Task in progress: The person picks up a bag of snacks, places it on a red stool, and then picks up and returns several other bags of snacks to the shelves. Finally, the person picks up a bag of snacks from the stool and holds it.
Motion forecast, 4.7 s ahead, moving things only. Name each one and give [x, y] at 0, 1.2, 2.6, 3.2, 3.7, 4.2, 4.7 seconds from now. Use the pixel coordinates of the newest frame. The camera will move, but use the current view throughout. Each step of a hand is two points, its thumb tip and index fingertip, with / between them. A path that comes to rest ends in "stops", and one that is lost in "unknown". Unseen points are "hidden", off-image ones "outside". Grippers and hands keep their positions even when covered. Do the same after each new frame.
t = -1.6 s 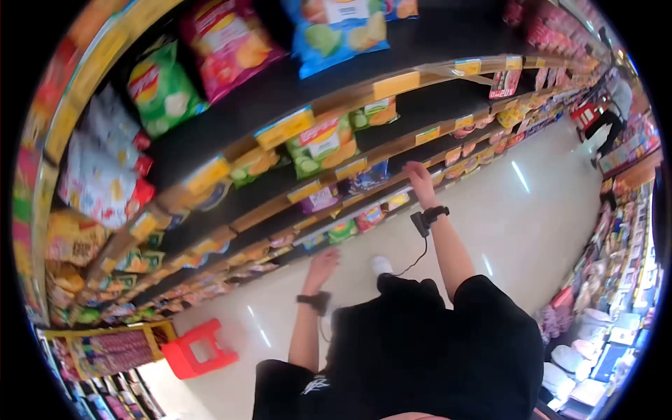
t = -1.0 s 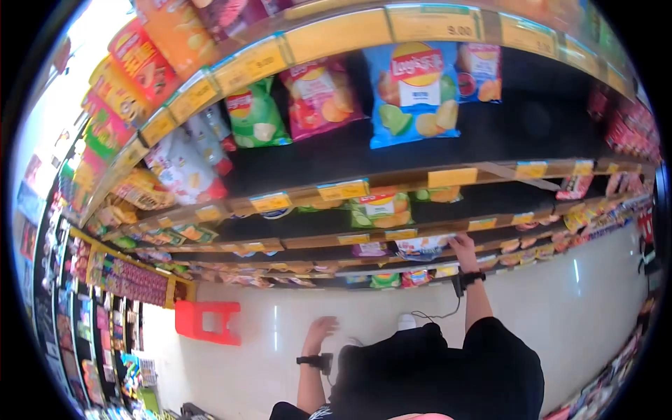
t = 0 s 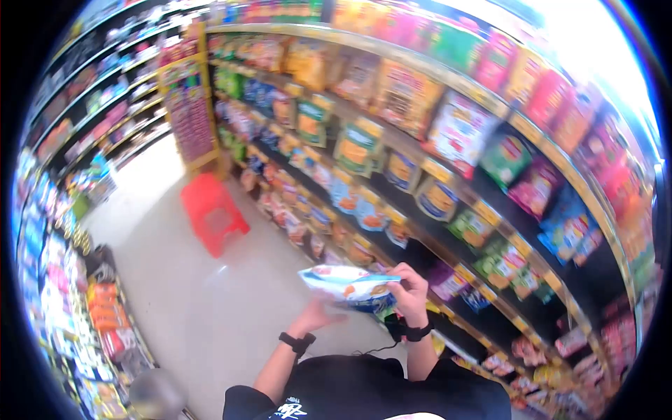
blue and white snack bag: [352, 288] [223, 232] [160, 183] [185, 183] [197, 183] stops
left hand: [343, 318]/[337, 290] [205, 249]/[201, 248] [144, 190]/[146, 191] [165, 178]/[168, 183] [177, 183]/[179, 188] [189, 204]/[190, 206] [209, 234]/[211, 241]
right hand: [388, 282]/[389, 280] [234, 190]/[234, 190] [173, 152]/[174, 155] [199, 170]/[200, 174] [202, 171]/[208, 175] [204, 220]/[211, 223] [191, 317]/[197, 315]

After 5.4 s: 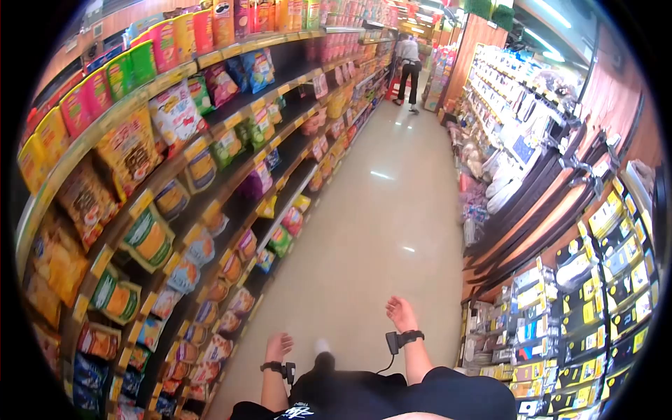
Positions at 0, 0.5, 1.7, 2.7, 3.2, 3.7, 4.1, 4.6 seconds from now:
blue and white snack bag: [273, 161] [273, 161] hidden hidden hidden hidden [301, 143] [303, 137]
left hand: [282, 330]/[287, 332] [303, 264]/[306, 269] [289, 155]/[283, 159] [279, 165]/[275, 171] [288, 157]/[285, 164] [284, 154]/[280, 162] [294, 146]/[290, 152] [304, 151]/[292, 153]
right hand: [397, 294]/[392, 294] [389, 232]/[385, 234] [308, 146]/[307, 147] [288, 151]/[284, 154] [285, 151]/[283, 153] [285, 148]/[286, 151] [304, 141]/[305, 149] [307, 133]/[304, 140]

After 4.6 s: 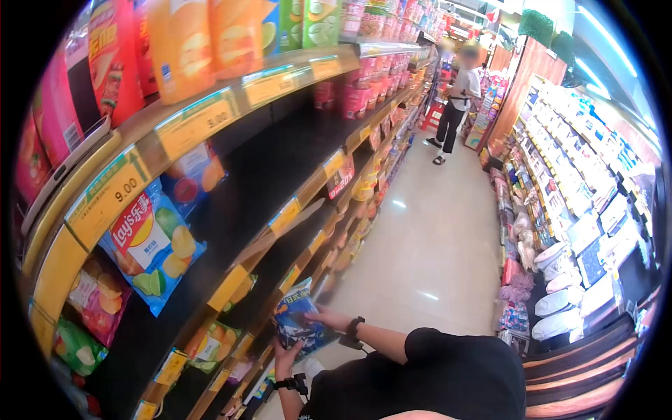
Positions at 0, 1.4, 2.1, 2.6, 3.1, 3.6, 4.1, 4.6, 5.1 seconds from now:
blue and white snack bag: [298, 318] outside outside outside outside outside outside hidden hidden
left hand: [301, 341]/[282, 327] outside outside outside outside outside outside unknown
right hand: [307, 311]/[303, 306] [401, 418]/[384, 400] [417, 412]/[391, 401] [402, 397]/[374, 386] outside outside unknown

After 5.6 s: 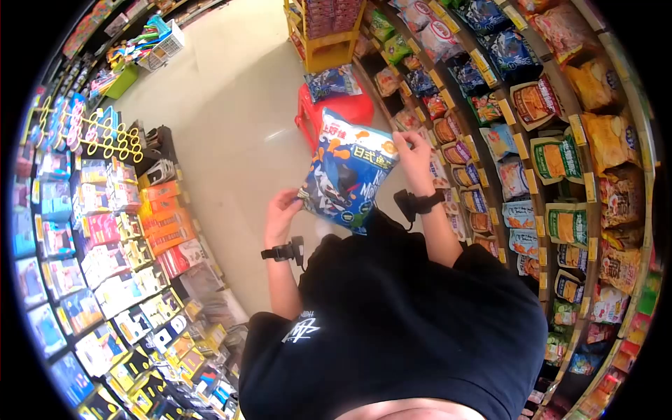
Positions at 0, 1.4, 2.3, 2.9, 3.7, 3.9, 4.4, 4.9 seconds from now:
blue and white snack bag: [348, 172] [330, 80] [367, 173] [367, 343] [460, 345] [459, 360] [478, 383] [497, 377]
left hand: [300, 200]/[299, 189] [307, 75]/[305, 80] [356, 132]/[350, 132] [385, 285]/[381, 279] [456, 296]/[455, 294] [458, 317]/[456, 315] [478, 351]/[477, 348] [494, 352]/[492, 353]
right hand: [394, 131]/[394, 136] [358, 88]/[357, 91] [386, 219]/[384, 219] [353, 386]/[352, 384] [458, 383]/[455, 380] [455, 392]/[453, 390] [471, 408]/[472, 408] [491, 398]/[492, 397]

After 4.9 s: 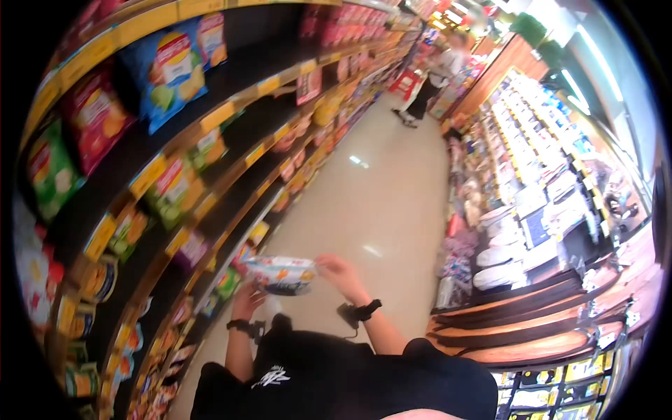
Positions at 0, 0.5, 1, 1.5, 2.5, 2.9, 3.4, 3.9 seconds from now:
blue and white snack bag: [280, 274] [250, 234] [241, 207] hidden hidden [210, 213] stops
left hand: [251, 284]/[256, 278] [228, 256]/[231, 251] [219, 228]/[227, 226] [228, 227]/[223, 224] [218, 243]/[220, 240] [248, 344]/[247, 339] [296, 396]/[290, 390] outside
right hand: [322, 267]/[319, 261] [274, 210]/[271, 206] [253, 173]/[250, 173] [246, 183]/[241, 182] [247, 201]/[240, 197] [260, 202]/[256, 202] [256, 297]/[255, 300] outside

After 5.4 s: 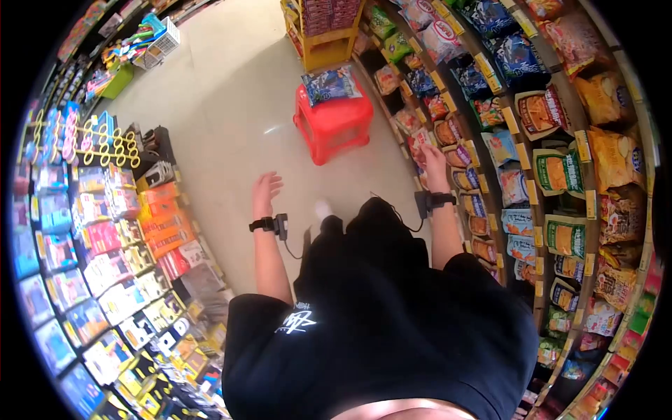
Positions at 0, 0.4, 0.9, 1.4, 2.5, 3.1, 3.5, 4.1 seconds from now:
blue and white snack bag: [331, 85] [331, 85] [331, 85] [330, 89] [337, 232] [413, 299] [446, 337] [494, 334]
left hand: [270, 174]/[276, 171] [271, 128]/[276, 130] [275, 79]/[279, 83] [308, 80]/[306, 82] [317, 193]/[327, 194] [390, 259]/[397, 263] [430, 301]/[434, 302] [473, 316]/[473, 316]
right hand: [423, 144]/[419, 146] [403, 108]/[400, 110] [376, 87]/[376, 88] [354, 96]/[358, 101] [353, 284]/[357, 285] [427, 343]/[429, 344] [456, 372]/[456, 371] [505, 359]/[505, 357]

